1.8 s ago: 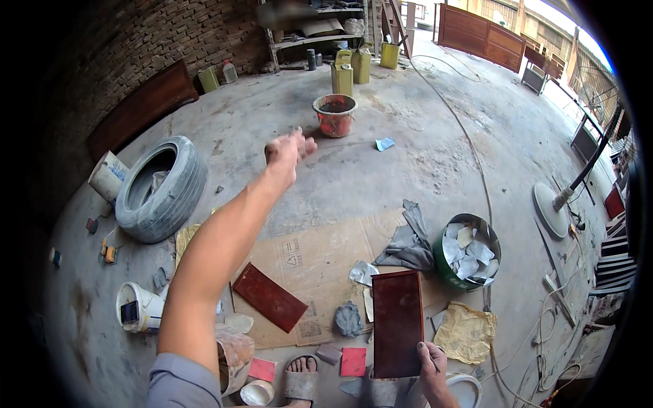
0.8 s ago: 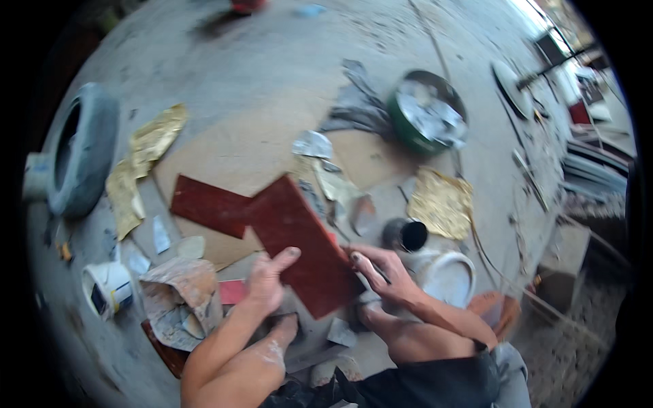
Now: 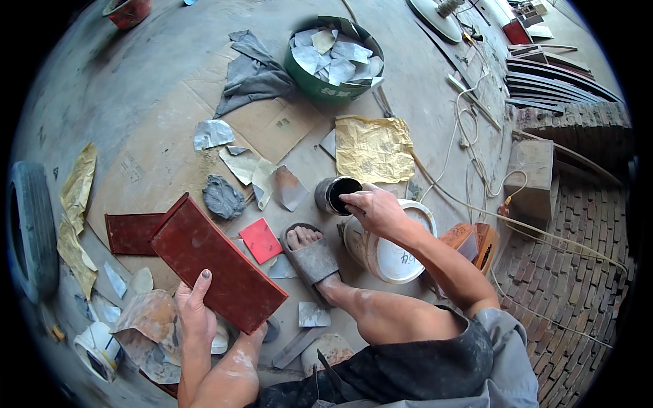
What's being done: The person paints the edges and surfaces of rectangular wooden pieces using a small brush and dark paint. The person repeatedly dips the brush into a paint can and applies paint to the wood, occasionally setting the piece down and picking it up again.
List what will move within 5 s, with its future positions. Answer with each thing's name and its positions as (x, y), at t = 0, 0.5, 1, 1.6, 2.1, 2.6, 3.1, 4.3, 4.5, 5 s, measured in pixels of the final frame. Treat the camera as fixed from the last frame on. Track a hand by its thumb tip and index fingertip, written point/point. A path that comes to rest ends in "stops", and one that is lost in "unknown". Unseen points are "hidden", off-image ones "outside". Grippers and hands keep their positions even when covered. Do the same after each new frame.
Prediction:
red-brown wooden panel: (217, 263) (222, 265) (229, 278) (235, 291) (238, 291) (238, 292) (236, 292) (230, 291) (230, 291) (223, 287)
thin paintbrush: (359, 199) (380, 181) (349, 187) (315, 203) (316, 203) (318, 205) (317, 215) (315, 238) (316, 239) (313, 250)
left hand: (205, 274)/(203, 258) (206, 274)/(207, 259) (219, 284)/(224, 272) (224, 296)/(230, 286) stops
right hand: (349, 208)/(344, 199) (383, 172)/(377, 185) (383, 168)/(365, 177) (335, 194)/(321, 196) (334, 193)/(320, 197) (335, 195)/(320, 200) (332, 203)/(322, 210) (327, 227)/(319, 231) (326, 231)/(319, 235) (322, 241)/(316, 245)

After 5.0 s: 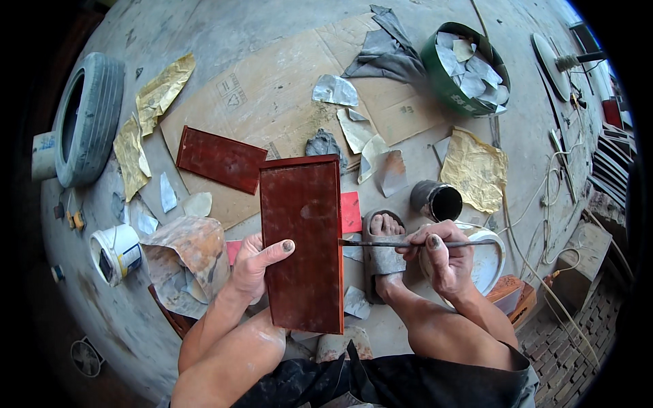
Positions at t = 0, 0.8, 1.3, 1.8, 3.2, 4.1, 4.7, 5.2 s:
red-brown wooden panel: (302, 244) (296, 235) (294, 232) (287, 223) (275, 213) (260, 203) stops
thin paintbrush: (416, 244) (413, 242) (411, 252) (408, 257) (404, 261) (386, 261) stops
left hand: (289, 244)/(298, 236) (282, 236)/(291, 225) (280, 233)/(289, 222) (270, 223)/(281, 207) (257, 209)/(267, 197) (242, 202)/(244, 187) stops
right hand: (430, 239)/(419, 240) (427, 240)/(416, 241) (420, 245)/(409, 249) (417, 249)/(407, 255) (413, 250)/(406, 257) (396, 255)/(382, 259) (394, 254)/(380, 258) (392, 258)/(379, 261)

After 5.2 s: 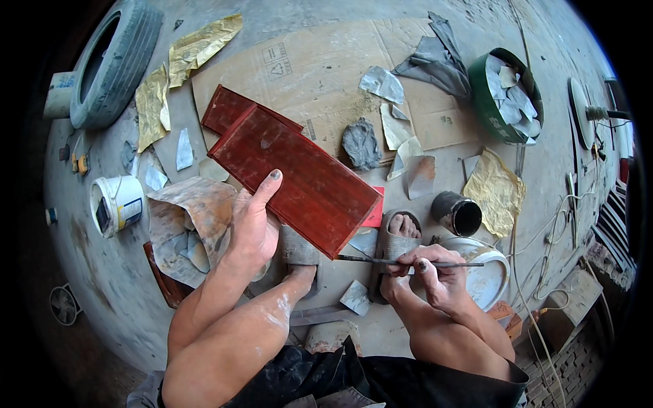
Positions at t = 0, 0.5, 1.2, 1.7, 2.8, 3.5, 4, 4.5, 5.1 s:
red-brown wooden panel: (294, 180) (294, 182) (293, 183) (309, 190) (330, 201) (322, 207) (257, 151) (141, 264) (220, 334)
thin paintbrush: (410, 263) (419, 253) (435, 238) (446, 227) (455, 207) (444, 209) (454, 203) (455, 194) hidden
left hand: (275, 174)/(277, 160) (276, 175)/(278, 160) (274, 178)/(277, 164) (296, 200)/(303, 185) (298, 218)/(308, 195) (302, 221)/(305, 201) (223, 204)/(220, 183) (130, 267)/(134, 252) (216, 337)/(215, 330)
right hand: (417, 259)/(403, 260) (427, 249)/(411, 250) (445, 236)/(429, 232) (459, 226)/(446, 221) (474, 221)/(461, 198) (454, 215)/(441, 198) (465, 212)/(452, 193) (467, 198)/(455, 181) (454, 182)/(441, 163)

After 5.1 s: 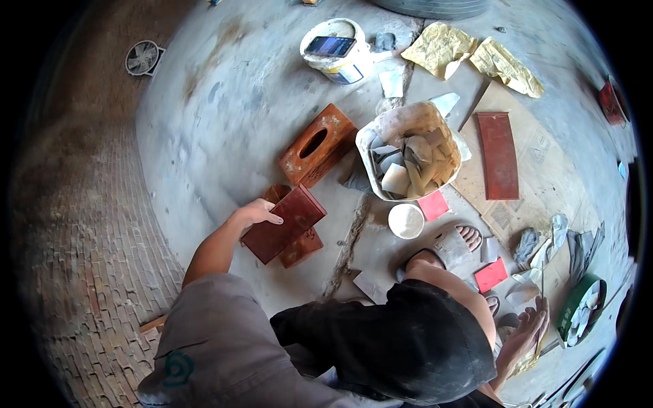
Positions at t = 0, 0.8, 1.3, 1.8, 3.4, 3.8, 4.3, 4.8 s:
red-brown wooden panel: (498, 155) (498, 155) (498, 155) (488, 156) (542, 271) (549, 248) stops
thin paintbrush: hidden hidden (525, 309) (519, 322) (508, 354) (515, 380) (547, 327) (542, 311)
left hand: (280, 223)/(283, 217) (274, 210)/(273, 207) (490, 182)/(472, 169) (489, 149)/(460, 142) (507, 255)/(525, 250) (515, 246)/(521, 231) (516, 246)/(534, 233) (511, 253)/(533, 239)
right hand: (544, 313)/(545, 299) (538, 312)/(539, 300) (528, 315)/(528, 302) (521, 327)/(520, 315) (509, 346)/(509, 343) (517, 389)/(516, 384) (547, 351)/(547, 332) (538, 332)/(545, 312)

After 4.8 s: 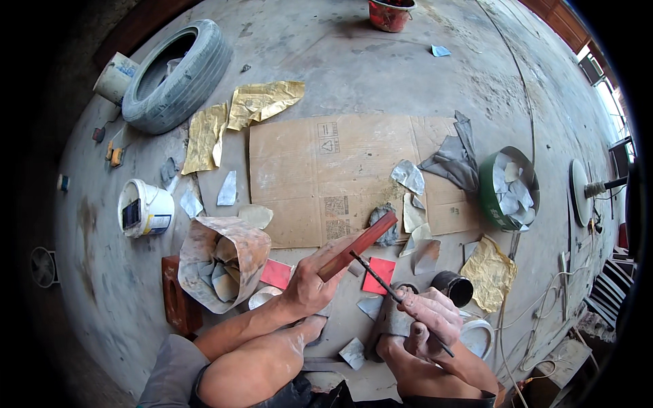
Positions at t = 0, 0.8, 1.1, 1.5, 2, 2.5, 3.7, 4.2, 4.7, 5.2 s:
thin paintbrush: (402, 303) (420, 288) (426, 282) (409, 292) (385, 312) (416, 286) (379, 317) (429, 274) (391, 299) (419, 288)
left hand: (343, 269)/(353, 239) (339, 271)/(349, 246) (340, 272)/(350, 246) (344, 271)/(354, 242) (342, 272)/(358, 238) (344, 270)/(353, 246) (349, 261)/(354, 252) (342, 267)/(349, 249) (346, 262)/(351, 254) (337, 244)/(343, 230)
right hand: (416, 323)/(408, 300) (435, 308)/(424, 281) (438, 301)/(428, 273) (424, 316)/(411, 288) (395, 328)/(387, 311) (426, 308)/(420, 280) (388, 332)/(383, 313) (439, 296)/(431, 270) (400, 318)/(394, 297) (433, 309)/(418, 282)

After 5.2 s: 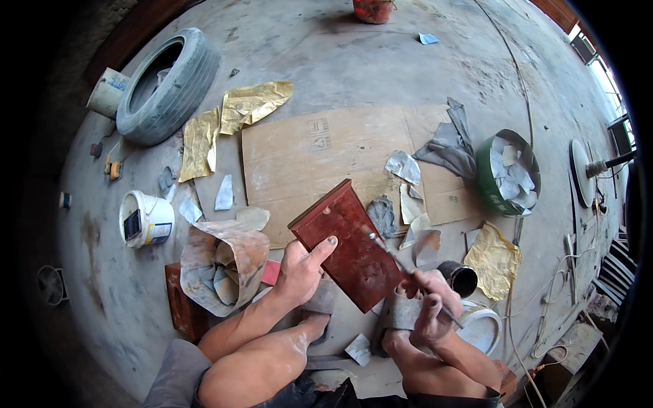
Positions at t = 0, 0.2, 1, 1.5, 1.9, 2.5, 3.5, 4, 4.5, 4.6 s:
red-brown wooden panel: (347, 245) (349, 249) (312, 218) (309, 215) (309, 217) stops
thin paintbrush: (416, 279) (440, 267) (444, 292) (438, 289) (435, 291) (433, 291) (417, 302) (402, 315) (403, 319) (412, 308)
left hand: (331, 239)/(337, 225) (326, 233)/(331, 219) (324, 254)/(339, 230) (328, 258)/(343, 237) (328, 264)/(344, 242) (328, 265)/(343, 241) unknown
right hand: (432, 300)/(415, 273) (459, 280)/(440, 256) (464, 305)/(448, 288) (451, 301)/(439, 285) (450, 307)/(438, 286) (445, 305)/(433, 284) (427, 314)/(416, 299) (412, 327)/(401, 314) (413, 328)/(402, 314) (422, 319)/(411, 304)

